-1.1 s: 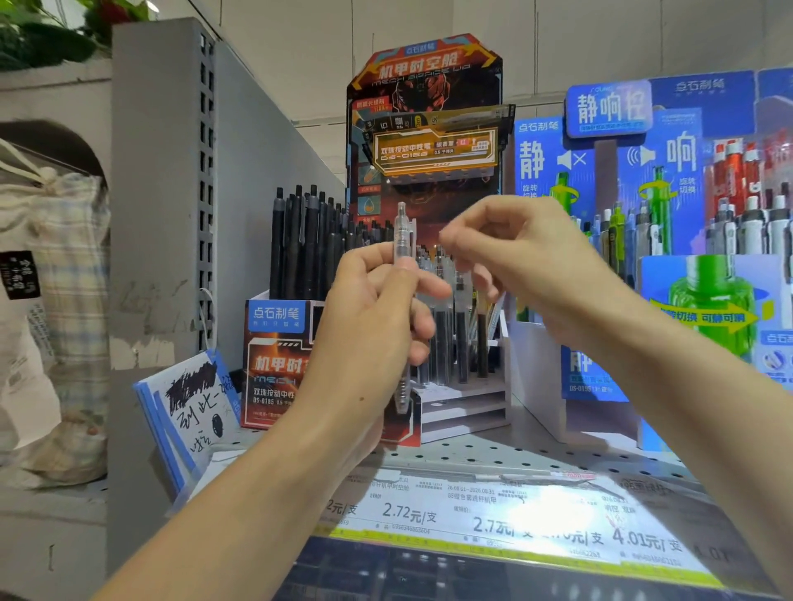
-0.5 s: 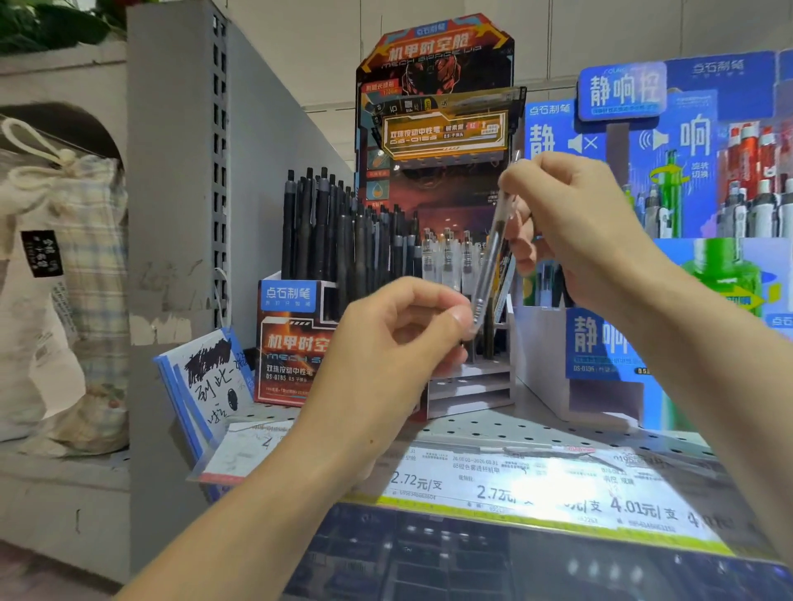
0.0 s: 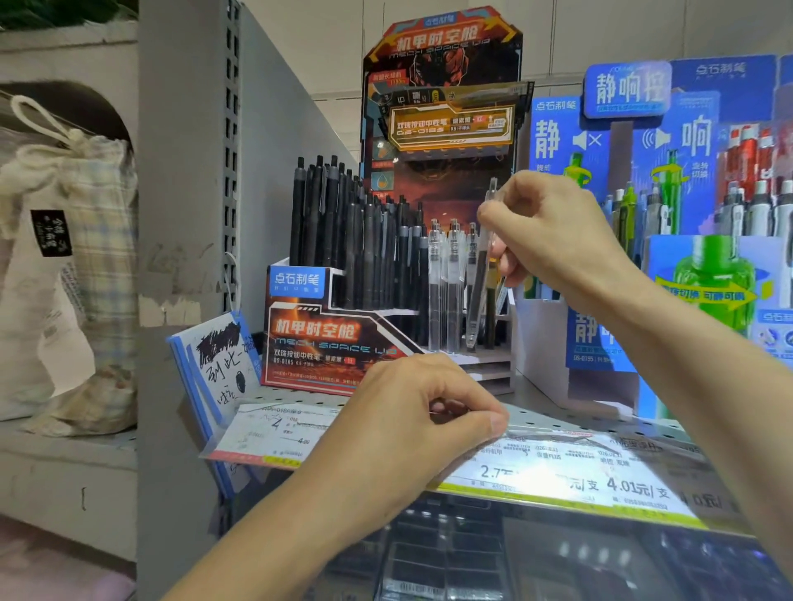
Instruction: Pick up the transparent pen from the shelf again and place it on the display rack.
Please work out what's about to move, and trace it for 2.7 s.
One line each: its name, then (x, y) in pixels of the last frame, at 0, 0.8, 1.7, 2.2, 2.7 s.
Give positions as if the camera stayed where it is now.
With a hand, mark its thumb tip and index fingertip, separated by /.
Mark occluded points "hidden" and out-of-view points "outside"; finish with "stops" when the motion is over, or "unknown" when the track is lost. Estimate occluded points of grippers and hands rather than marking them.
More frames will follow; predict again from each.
transparent retractable pen: (481, 264) (478, 274) (470, 289) stops
left hand: (504, 415)/(507, 425) (503, 416)/(507, 427) (500, 414)/(507, 424) (502, 413)/(505, 421) (497, 382)/(507, 385)
right hand: (492, 210)/(492, 224) (486, 224)/(488, 237) (458, 249)/(488, 271) (454, 247)/(493, 269) (480, 207)/(502, 238)

